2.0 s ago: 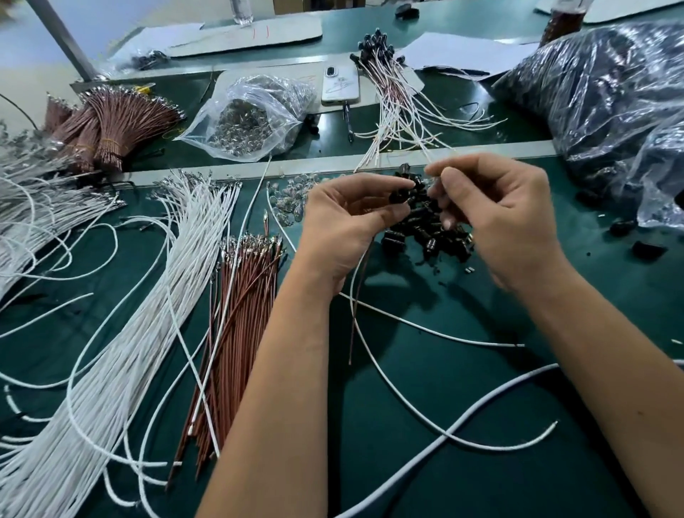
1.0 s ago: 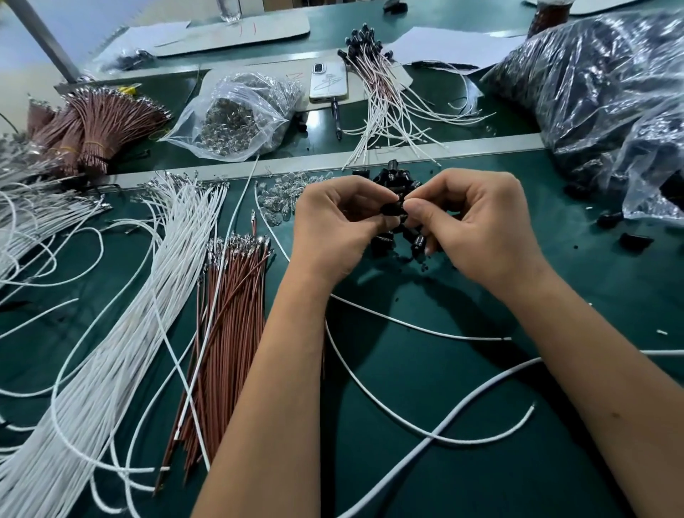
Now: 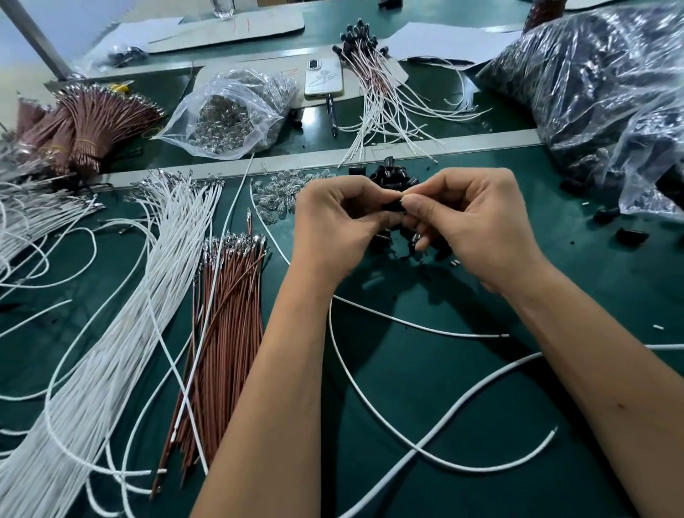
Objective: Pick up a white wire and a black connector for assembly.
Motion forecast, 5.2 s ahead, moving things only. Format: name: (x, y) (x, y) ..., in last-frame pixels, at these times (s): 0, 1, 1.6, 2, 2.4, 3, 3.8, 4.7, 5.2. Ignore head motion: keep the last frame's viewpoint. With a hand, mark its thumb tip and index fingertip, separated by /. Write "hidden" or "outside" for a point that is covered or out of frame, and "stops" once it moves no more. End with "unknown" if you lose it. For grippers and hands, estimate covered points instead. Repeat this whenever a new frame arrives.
black plastic connector: (394, 205) (406, 199) (410, 190) (408, 205) (408, 207) (407, 205) (423, 179) (424, 181) (428, 200)
white wire paired with brown wire: (351, 379) (358, 374) (353, 368) (353, 368) (331, 382) (336, 375) (388, 350) (379, 348) (354, 352)
left hand: (397, 221)/(395, 202) (408, 214)/(400, 200) (410, 204)/(402, 192) (417, 218)/(403, 205) (411, 221)/(399, 212) (419, 222)/(403, 207) (420, 211)/(420, 217) (420, 183)/(418, 195) (429, 220)/(418, 210)
right hand: (404, 201)/(404, 203) (414, 187)/(421, 201) (423, 184)/(420, 180) (417, 197)/(416, 202) (415, 202)/(424, 211) (414, 201)/(419, 205) (415, 192)/(422, 156) (410, 193)/(426, 176) (435, 174)/(437, 208)

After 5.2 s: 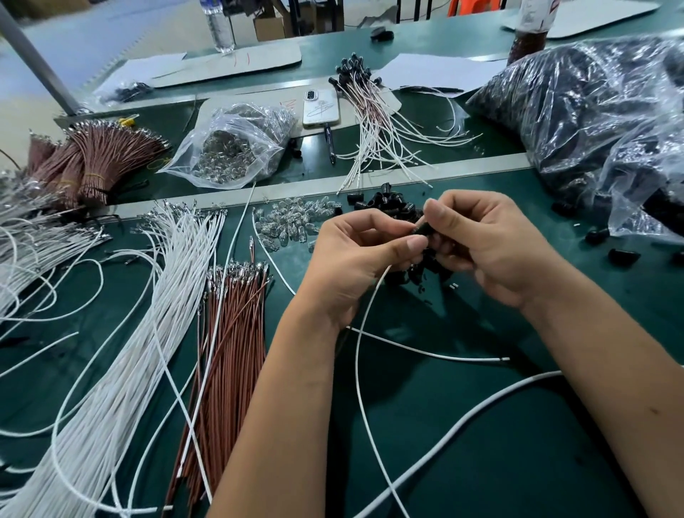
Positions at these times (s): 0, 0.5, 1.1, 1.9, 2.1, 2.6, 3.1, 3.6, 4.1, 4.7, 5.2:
black plastic connector: (424, 229) (424, 232) (418, 225) (418, 224) (420, 225) (421, 222) (422, 219) (420, 220) (421, 219) (423, 203) (424, 200)
white wire paired with brown wire: (357, 379) (354, 383) (350, 383) (353, 385) (357, 386) (352, 383) (363, 384) (358, 381) (358, 383) (386, 375) (405, 368)
left hand: (426, 248)/(415, 239) (423, 245)/(412, 241) (423, 239)/(407, 238) (418, 239)/(406, 237) (420, 237)/(406, 237) (420, 231)/(418, 233) (423, 240)/(414, 230) (420, 237)/(415, 222) (424, 234)/(418, 222) (418, 230)/(408, 226) (417, 238)/(407, 228)
right hand: (429, 205)/(433, 235) (417, 208)/(437, 246) (416, 205)/(438, 240) (421, 208)/(446, 238) (425, 217)/(450, 241) (430, 203)/(451, 243) (438, 181)/(447, 221) (435, 201)/(419, 213) (431, 198)/(430, 219) (413, 214)/(418, 186) (412, 213)/(421, 178)

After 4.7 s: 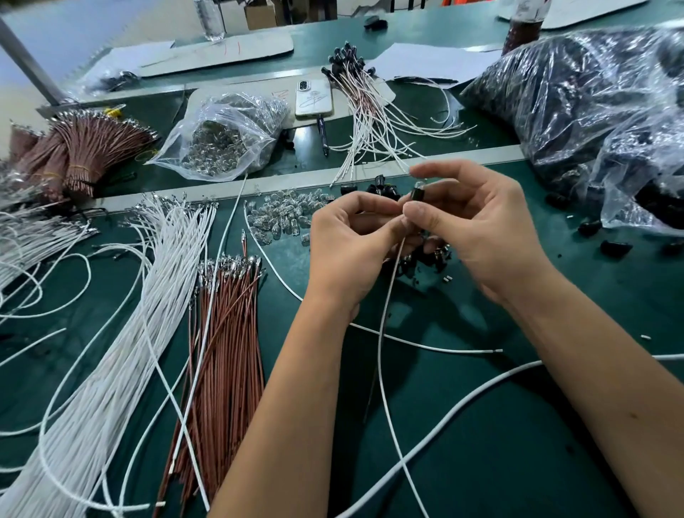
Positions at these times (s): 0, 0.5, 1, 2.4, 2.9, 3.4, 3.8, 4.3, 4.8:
black plastic connector: (417, 194) (418, 191) (428, 187) (424, 201) (426, 202) (428, 203) (429, 200) (419, 200) (424, 208)
white wire paired with brown wire: (381, 368) (399, 361) (399, 356) (382, 366) (390, 371) (389, 369) (398, 370) (384, 365) (372, 372)
left hand: (413, 222)/(402, 218) (411, 231)/(401, 220) (410, 231)/(411, 223) (417, 229)/(414, 238) (424, 218)/(429, 231) (425, 220)/(429, 233) (420, 207)/(426, 228) (420, 220)/(416, 212) (423, 225)/(422, 215)
right hand: (407, 206)/(413, 178) (406, 205)/(415, 169) (413, 199)/(425, 170) (429, 186)/(409, 204) (429, 185)/(413, 205) (430, 182)/(420, 203) (430, 179)/(417, 185) (431, 178)/(427, 188) (431, 193)/(428, 201)

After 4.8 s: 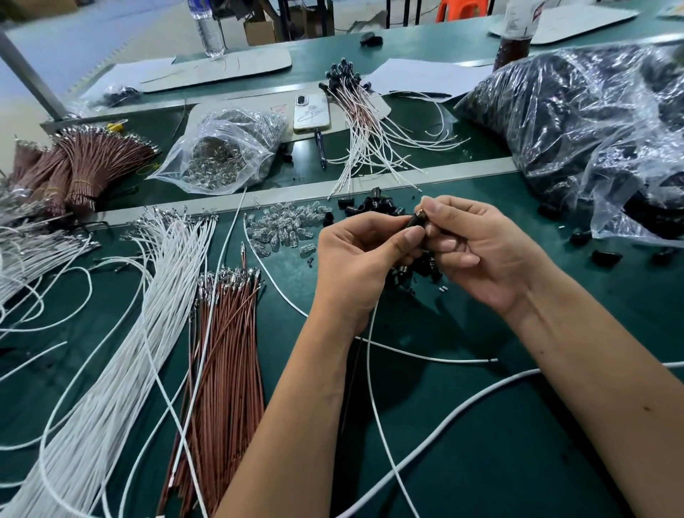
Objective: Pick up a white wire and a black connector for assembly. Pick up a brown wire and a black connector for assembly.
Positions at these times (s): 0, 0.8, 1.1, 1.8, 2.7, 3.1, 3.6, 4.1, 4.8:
black plastic connector: (418, 221) (411, 227) (404, 218) (441, 108) (357, 70) hidden hidden hidden hidden
white wire paired with brown wire: (370, 382) (364, 386) (367, 381) (439, 293) (383, 139) hidden hidden hidden hidden
left hand: (418, 237)/(416, 228) (413, 240)/(412, 233) (413, 234)/(393, 232) (440, 221)/(438, 227) (381, 118)/(383, 110) (369, 135)/(372, 124) (237, 253)/(241, 248) (335, 248)/(328, 252) (144, 232)/(174, 243)
right hand: (424, 207)/(422, 215) (420, 214)/(424, 224) (433, 190)/(407, 211) (446, 94)/(432, 113) (359, 72)/(362, 81) (382, 101)/(372, 104) (298, 246)/(305, 250) (359, 253)/(345, 252) (259, 294)/(251, 290)

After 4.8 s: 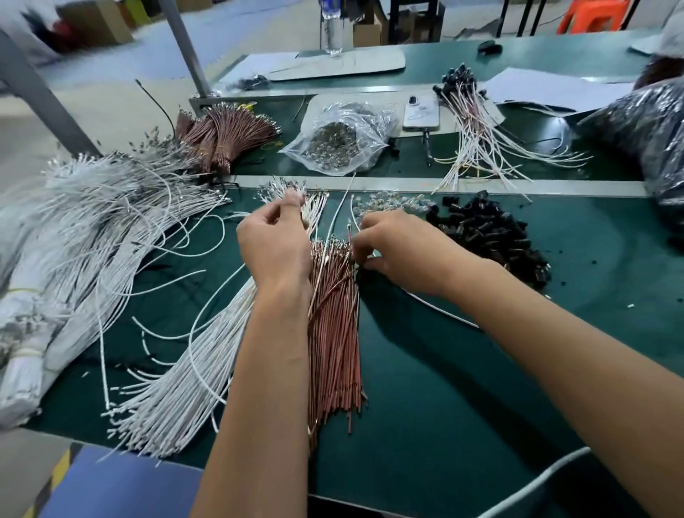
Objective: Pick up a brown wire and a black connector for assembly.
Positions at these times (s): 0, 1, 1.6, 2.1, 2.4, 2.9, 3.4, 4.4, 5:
black plastic connector: hidden hidden (471, 226) (461, 238) (466, 236) (473, 236) (478, 231) (484, 231) (493, 233)
brown wire: hidden (572, 187) (576, 196) (579, 200) (581, 201) (584, 205) (599, 210) (619, 219) (624, 216)
left hand: (289, 191)/(308, 204) (518, 214)/(509, 228) (476, 230)/(468, 229) (476, 247)/(461, 239) (478, 246)/(467, 236) (485, 245)/(475, 237) (481, 245)/(481, 219) (489, 243)/(468, 223) (494, 247)/(487, 229)
right hand: (363, 264)/(355, 259) (536, 207)/(531, 211) (546, 204)/(549, 204) (542, 209)/(539, 209) (536, 209)/(537, 209) (529, 214)/(543, 211) (530, 215)/(548, 209) (529, 217)/(547, 219) (527, 220)/(539, 219)

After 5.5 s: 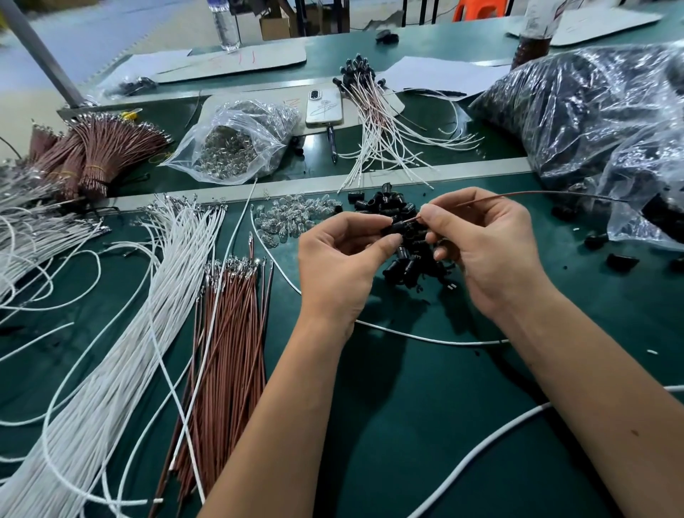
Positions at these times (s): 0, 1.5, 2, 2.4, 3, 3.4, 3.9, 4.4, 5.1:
black plastic connector: (394, 229) (362, 215) (377, 214) (387, 213) (384, 215) (384, 214) (376, 212) (370, 206) (387, 214)
brown wire: (508, 193) (385, 275) (405, 310) (411, 315) (410, 317) stops
left hand: (399, 243)/(390, 227) (368, 215)/(361, 208) (391, 227)/(376, 209) (384, 221)/(382, 213) (382, 228)/(377, 213) (385, 229)/(379, 214) (379, 226)/(372, 213) (375, 224)/(367, 206) (390, 232)/(382, 212)
right hand: (419, 213)/(430, 211) (369, 260)/(375, 275) (379, 261)/(383, 271) (384, 258)/(389, 267) (386, 257)/(385, 270) (387, 259)/(385, 271) (388, 263)/(388, 276) (383, 260)/(386, 270) (389, 248)/(387, 249)

